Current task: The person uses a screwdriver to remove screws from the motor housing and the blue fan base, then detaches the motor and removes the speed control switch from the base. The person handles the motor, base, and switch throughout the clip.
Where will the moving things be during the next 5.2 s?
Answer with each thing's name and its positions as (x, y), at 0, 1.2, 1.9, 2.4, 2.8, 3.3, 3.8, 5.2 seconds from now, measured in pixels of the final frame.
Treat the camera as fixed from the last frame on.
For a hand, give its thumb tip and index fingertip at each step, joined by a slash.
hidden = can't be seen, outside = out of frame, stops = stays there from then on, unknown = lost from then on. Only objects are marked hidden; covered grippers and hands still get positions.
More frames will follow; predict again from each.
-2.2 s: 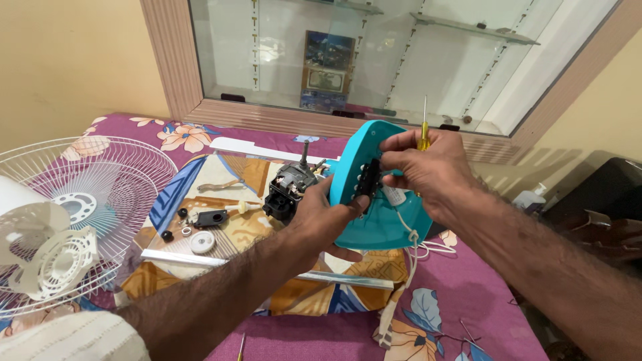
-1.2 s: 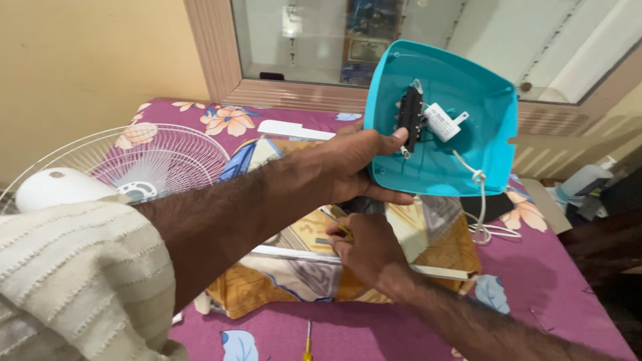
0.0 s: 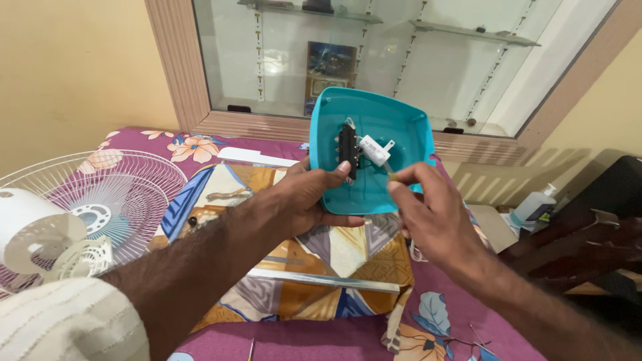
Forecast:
yellow-handled screwdriver: (393, 178) (369, 187) (379, 189) (373, 190) (372, 191) (371, 187) (368, 189) (369, 182)
right hand: (393, 188)/(393, 191) (372, 187)/(374, 197) (370, 192)/(369, 182) (380, 191)/(381, 201) (377, 192)/(379, 199) (373, 188)/(381, 183) (371, 188)/(380, 198) (374, 196)/(376, 184)

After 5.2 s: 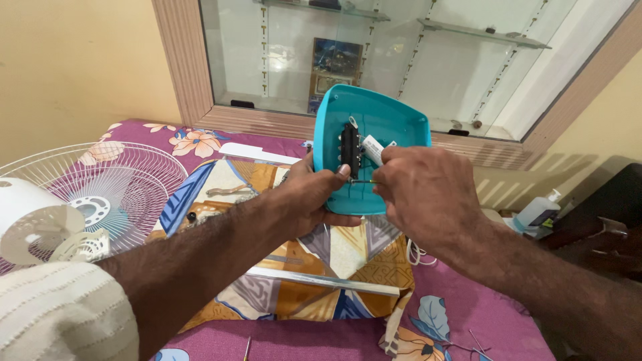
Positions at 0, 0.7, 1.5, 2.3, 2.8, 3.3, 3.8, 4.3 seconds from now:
yellow-handled screwdriver: (373, 182) (378, 177) (376, 189) (375, 180) (384, 176) (398, 170) (369, 165) (369, 182)
white knotted power cord: (411, 251) (409, 242) (410, 234) (406, 231) (406, 236) (407, 235) (411, 249) (412, 259)
right hand: (378, 196)/(380, 184) (380, 189)/(376, 178) (374, 181)/(378, 206) (380, 181)/(391, 189) (397, 191)/(375, 180) (369, 182)/(377, 187) (353, 178)/(375, 189) (356, 190)/(356, 177)

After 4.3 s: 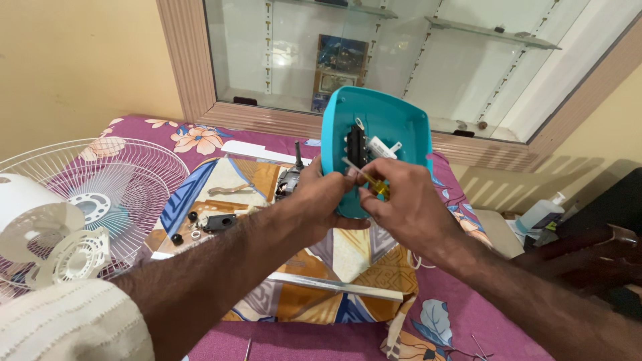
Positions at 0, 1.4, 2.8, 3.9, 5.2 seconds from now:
yellow-handled screwdriver: (373, 183) (381, 197) (393, 189) (399, 177) (369, 183)
white cylindrical capacitor: (381, 149) (389, 161) (380, 152) stops
white knotted power cord: (415, 261) (419, 243) (411, 248) (412, 248) (412, 257)
right hand: (360, 190)/(361, 177) (383, 197)/(387, 200) (402, 205)/(389, 205) (369, 183)/(377, 187) (361, 191)/(365, 176)

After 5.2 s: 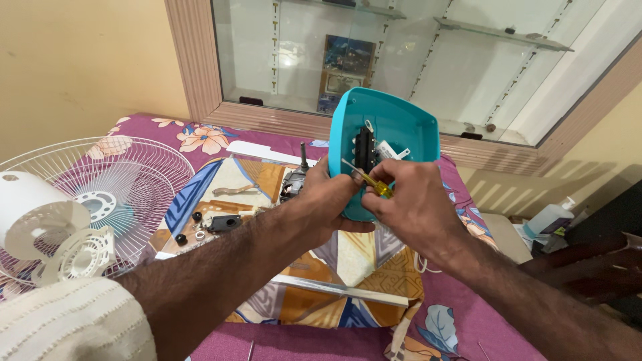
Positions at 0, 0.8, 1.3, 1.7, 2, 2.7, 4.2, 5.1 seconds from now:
teal plastic fan base: (384, 147) (386, 152) (387, 154) (387, 152) (387, 150) (389, 154) (393, 157) (397, 154)
yellow-handled screwdriver: (375, 185) (379, 179) (391, 172) (386, 172) (384, 180) (396, 177) (406, 175) (326, 264)
black speed switch with white buttons: (364, 151) (367, 156) (368, 157) (366, 156) (364, 157) (370, 158) (374, 161) (370, 147)
black and silver fan motor: (294, 183) (295, 185) (296, 184) (296, 183) (295, 183) (296, 183) (298, 183) (307, 221)
white knotted power cord: (418, 261) (418, 260) (419, 264) (421, 264) (421, 264) (421, 264) (423, 270) (427, 207)
right hand: (367, 193)/(371, 178) (368, 198)/(377, 192) (370, 193)/(373, 190) (369, 196)/(372, 179) (366, 194)/(377, 166) (372, 196)/(380, 196) (376, 202)/(381, 192) (304, 272)/(306, 267)

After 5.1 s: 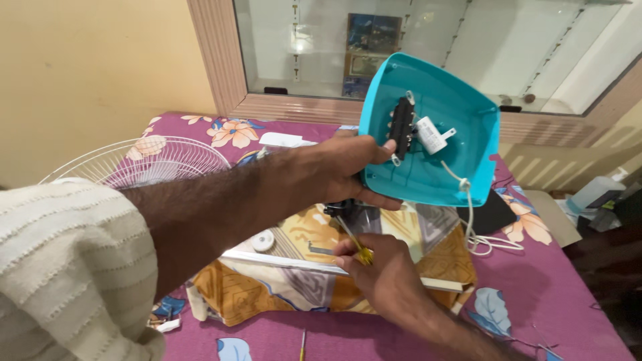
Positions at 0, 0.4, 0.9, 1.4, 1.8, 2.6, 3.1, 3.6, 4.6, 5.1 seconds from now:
teal plastic fan base: (431, 133) (424, 131) (421, 132) (418, 130) (446, 149) (442, 164) (445, 215) (447, 214) (458, 217) (458, 217)
yellow-handled screwdriver: (361, 250) (342, 239) (394, 253) (456, 229) (447, 138) (522, 176) (513, 232) (503, 236) (464, 238) (444, 229)
black speed switch with white buttons: (401, 127) (411, 127) (397, 130) (375, 128) (404, 152) (463, 184) (466, 236) (456, 243) (411, 247) (398, 219)
white cylindrical capacitor: (430, 135) (439, 135) (426, 135) (406, 127) hidden hidden hidden hidden hidden (417, 236)
black and silver fan motor: (340, 208) (339, 209) (342, 213) (342, 195) (341, 180) (341, 177) (349, 188) stops
white knotted power cord: (465, 187) (455, 184) (455, 183) (473, 171) (484, 196) (506, 248) (478, 285) (467, 297) hidden hidden
left hand: (395, 143)/(395, 153) (403, 143)/(404, 157) (392, 146)/(393, 155) (375, 146)/(382, 153) (399, 181)/(402, 163) (384, 191)/(382, 167) (379, 232)/(381, 210) (389, 244)/(360, 224) (406, 255)/(401, 249) (375, 218)/(386, 235)
right hand: (340, 258)/(342, 253) (325, 251)/(327, 240) (371, 253)/(367, 241) (424, 227)/(431, 235) (395, 155)/(428, 156) (475, 183)/(494, 176) (480, 238)/(496, 225) (467, 246)/(482, 227) (432, 258)/(446, 237) (409, 245)/(423, 233)

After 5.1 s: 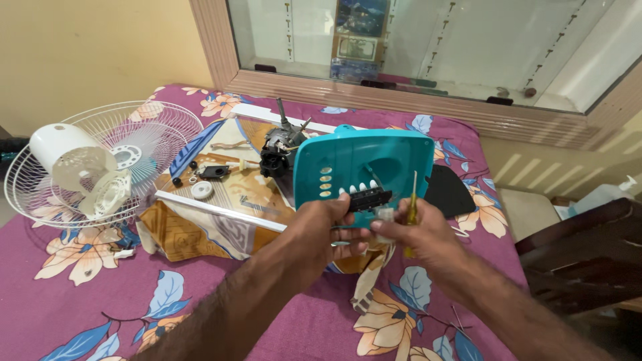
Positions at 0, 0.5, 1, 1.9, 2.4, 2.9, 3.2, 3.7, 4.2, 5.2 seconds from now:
yellow-handled screwdriver: (411, 213) (470, 208) (503, 207) (474, 177) (454, 163) (484, 167) (462, 200) (463, 215) (452, 209) (413, 191)
black speed switch with white buttons: (365, 198) (388, 233) (401, 250) (378, 213) (364, 219) (343, 191) (349, 189) (352, 192) (358, 200) (358, 200)
white cylindrical capacitor: (384, 217) (434, 225) (450, 220) (415, 193) (397, 188) (427, 186) (416, 219) (430, 233) (418, 224) hidden
left hand: (343, 194)/(352, 212) (376, 256)/(364, 237) (387, 265)/(388, 249) (367, 207)/(371, 234) (358, 227)/(357, 217) (336, 198)/(351, 208) (342, 194)/(360, 209) (346, 195)/(361, 212) (345, 201)/(354, 216) (349, 211)/(360, 205)
right hand: (373, 224)/(392, 215) (431, 240)/(458, 213) (461, 234)/(483, 213) (427, 178)/(455, 179) (410, 176)/(434, 169) (445, 171)/(463, 175) (425, 213)/(442, 215) (430, 245)/(451, 225) (412, 233)/(433, 214) (371, 224)/(401, 197)

